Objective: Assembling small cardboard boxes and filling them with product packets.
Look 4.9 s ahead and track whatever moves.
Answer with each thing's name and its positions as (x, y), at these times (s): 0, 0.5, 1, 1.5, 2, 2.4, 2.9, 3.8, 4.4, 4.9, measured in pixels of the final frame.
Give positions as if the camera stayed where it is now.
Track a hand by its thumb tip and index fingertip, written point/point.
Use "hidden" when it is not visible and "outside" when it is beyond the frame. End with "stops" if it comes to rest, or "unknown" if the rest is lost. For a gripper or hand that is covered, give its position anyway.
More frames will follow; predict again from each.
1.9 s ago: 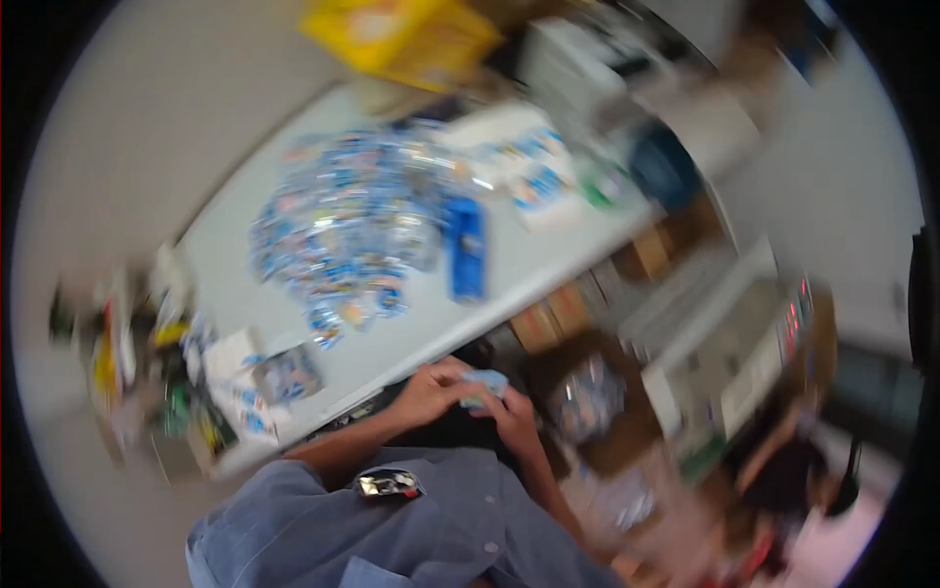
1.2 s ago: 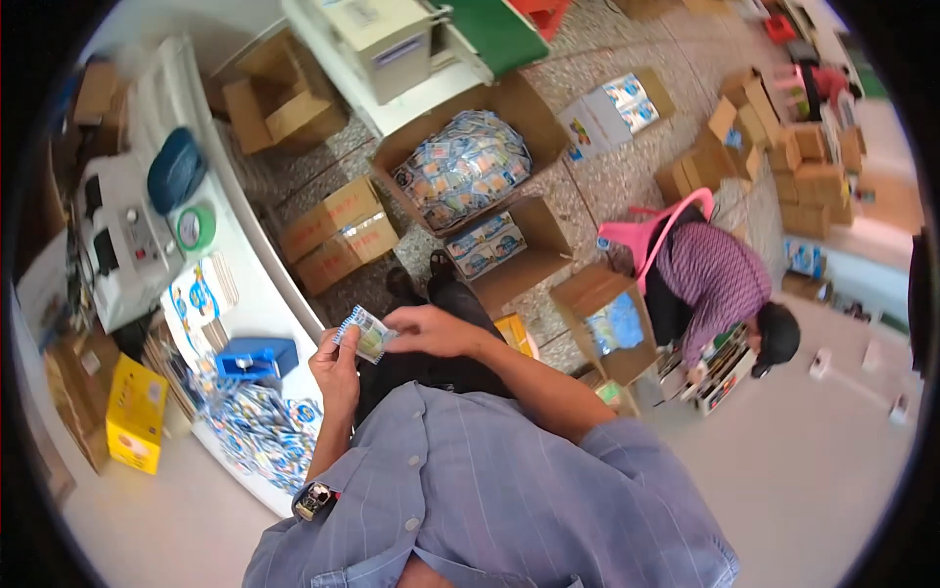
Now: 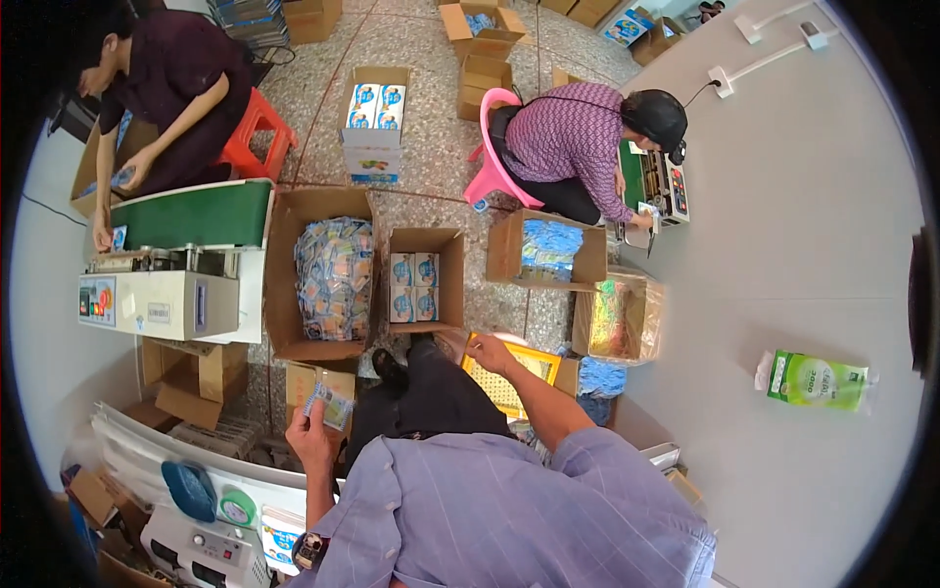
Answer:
blue and white product packet: (331, 406) (356, 379) (343, 355) (392, 325) (488, 239) (543, 212) (702, 223) (648, 212) (642, 206) (639, 197)
left hand: (316, 402)/(322, 408) (346, 374)/(349, 378) (333, 353)/(335, 359) (384, 317)/(378, 322) (486, 238)/(482, 241) (543, 201)/(539, 206) (503, 197)/(499, 206) (487, 294)/(463, 243) (487, 295)/(463, 252) (494, 291)/(467, 250)
right hand: (464, 351)/(469, 347) (479, 355)/(483, 352) (460, 360)/(462, 358) (493, 352)/(495, 351) (488, 253)/(479, 254) (539, 220)/(531, 220) (698, 219)/(696, 218) (648, 207)/(645, 207) (643, 202)/(639, 201) (640, 194)/(636, 194)

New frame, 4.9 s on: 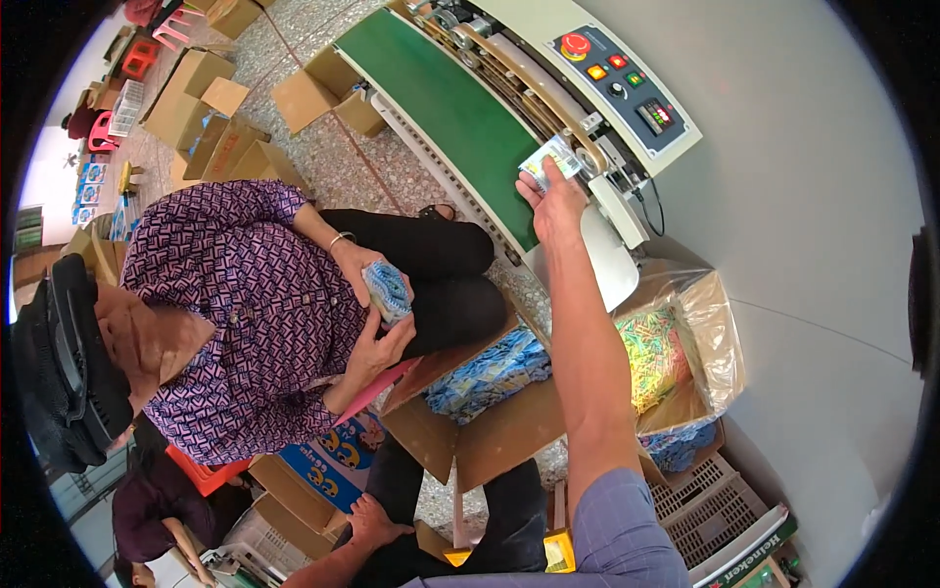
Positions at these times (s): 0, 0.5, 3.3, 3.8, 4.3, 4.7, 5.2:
blue and white product packet: (551, 163) (516, 121) hidden hidden hidden hidden hidden
left hand: (412, 532)/(365, 498) (414, 533)/(367, 503) outside (496, 555)/(498, 547) (307, 490)/(317, 491) (302, 493)/(307, 491) (277, 476)/(281, 473)
right hand: (547, 158)/(544, 157) (513, 121)/(504, 124) unknown

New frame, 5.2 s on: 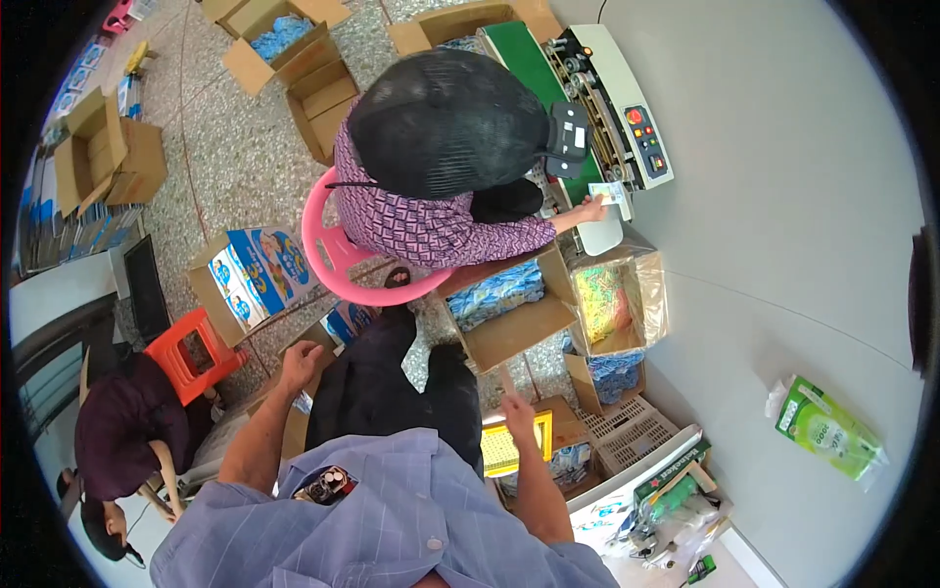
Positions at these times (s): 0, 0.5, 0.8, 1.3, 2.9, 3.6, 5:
blue and white product packet: hidden hidden hidden hidden hidden (462, 69) (219, 196)
left hand: (315, 353)/(313, 353) (314, 382)/(309, 382) (289, 395)/(289, 402) (228, 330)/(230, 329) (230, 168)/(221, 151) (240, 140)/(234, 120) (237, 188)/(235, 197)
right hand: (496, 395)/(494, 394) (459, 368)/(459, 367) (477, 383)/(479, 383) (352, 328)/(357, 324) (374, 81)/(385, 80) (441, 76)/(445, 85) (230, 206)/(232, 202)

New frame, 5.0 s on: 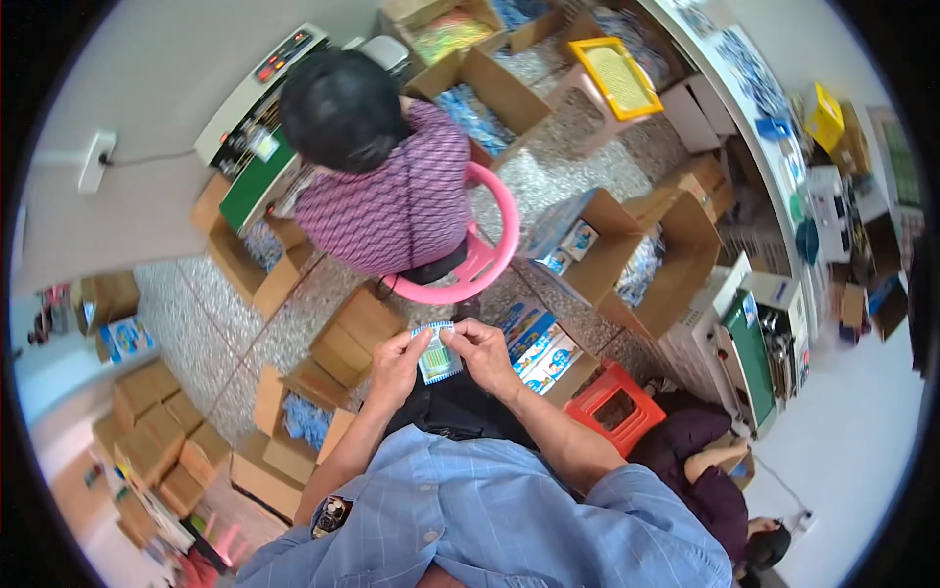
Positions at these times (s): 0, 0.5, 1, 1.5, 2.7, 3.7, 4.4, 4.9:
blue and white product packet: (436, 353) (511, 327) (590, 287) (662, 233) (644, 111) (693, 112) (740, 131) (745, 109)
left hand: (425, 333)/(435, 338) (505, 304)/(506, 312) (592, 259)/(588, 267) (666, 208)/(658, 215) (648, 105)/(644, 112) (698, 105)/(693, 114) (725, 103)/(721, 107) (728, 69)/(716, 63)
right hand: (443, 336)/(440, 337) (524, 313)/(518, 317) (606, 277)/(596, 280) (673, 235)/(678, 236) (650, 116)/(642, 115) (708, 122)/(699, 116) (743, 131)/(739, 132) (748, 108)/(745, 110)

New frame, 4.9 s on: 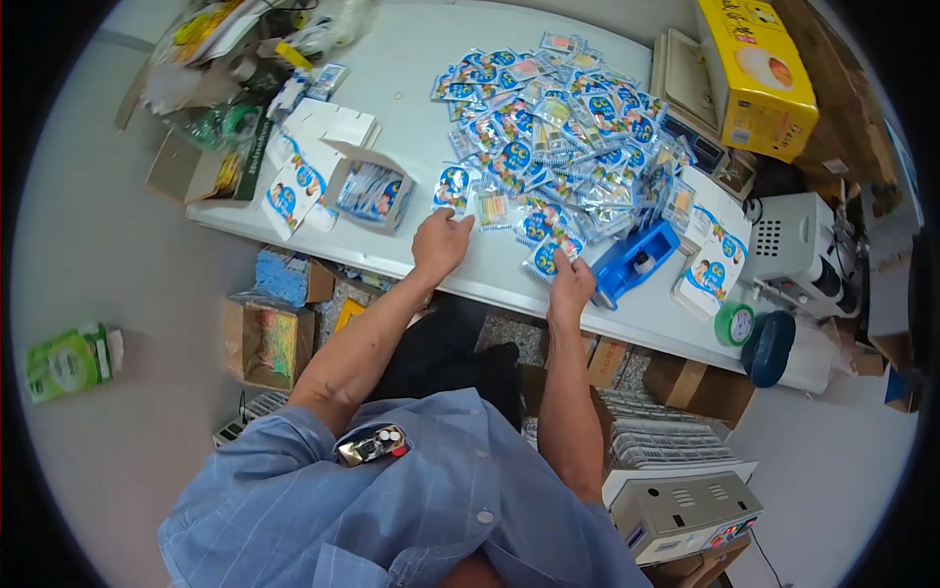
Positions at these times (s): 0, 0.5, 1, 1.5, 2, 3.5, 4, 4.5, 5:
blue and white product packet: (552, 257) (546, 233) hidden hidden hidden hidden hidden hidden hidden
stack of blue product packets: hidden hidden (522, 254) (505, 237) (488, 235) (465, 227) (467, 238) (476, 244) (471, 245)
left hand: (472, 222)/(452, 219) (490, 219)/(472, 224) (468, 230)/(468, 214) (474, 227)/(483, 215) (475, 233)/(485, 216) (456, 248)/(444, 202) (466, 260)/(464, 209) (469, 266)/(471, 230) (463, 267)/(466, 245)
right hand: (557, 250)/(554, 255) (532, 231)/(552, 235) (508, 257)/(529, 247) (503, 241)/(514, 229) (480, 238)/(494, 225) (481, 212)/(485, 207) (532, 187)/(536, 197) (526, 171)/(534, 186) (482, 234)/(492, 224)

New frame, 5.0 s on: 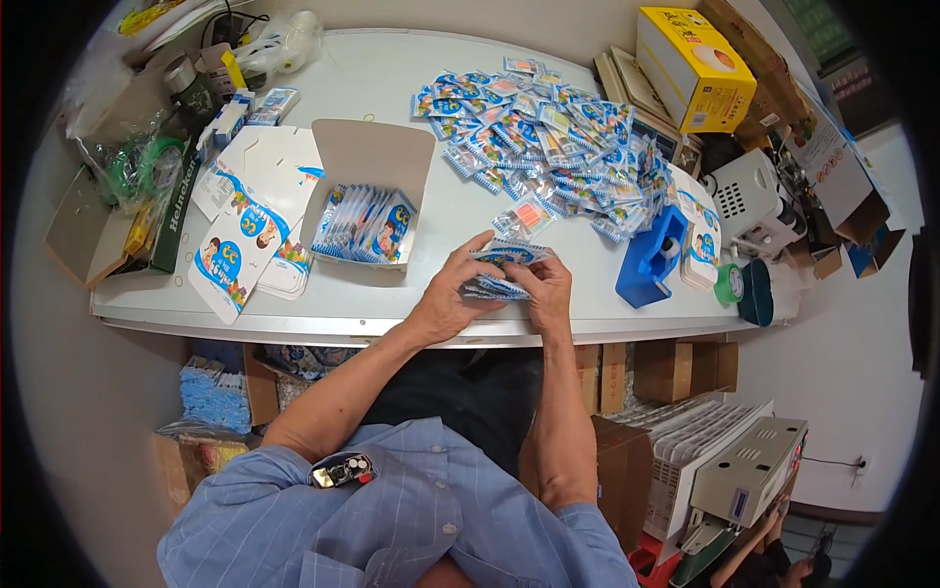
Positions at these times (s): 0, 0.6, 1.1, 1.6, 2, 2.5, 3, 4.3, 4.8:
left hand: (500, 308)/(503, 276) (503, 308)/(482, 241) (501, 309)/(495, 259) (499, 311)/(499, 270) (504, 314)/(503, 272) (501, 312)/(500, 272) (506, 308)/(503, 269) (494, 302)/(476, 248) (497, 304)/(482, 252)
right hand: (510, 264)/(516, 251) (518, 281)/(507, 261) (532, 224)/(515, 212) (531, 183)/(532, 175) (524, 153)/(519, 125) (557, 169)/(553, 157) (525, 259)/(517, 239) (511, 194)/(509, 156) (492, 155)/(475, 133)

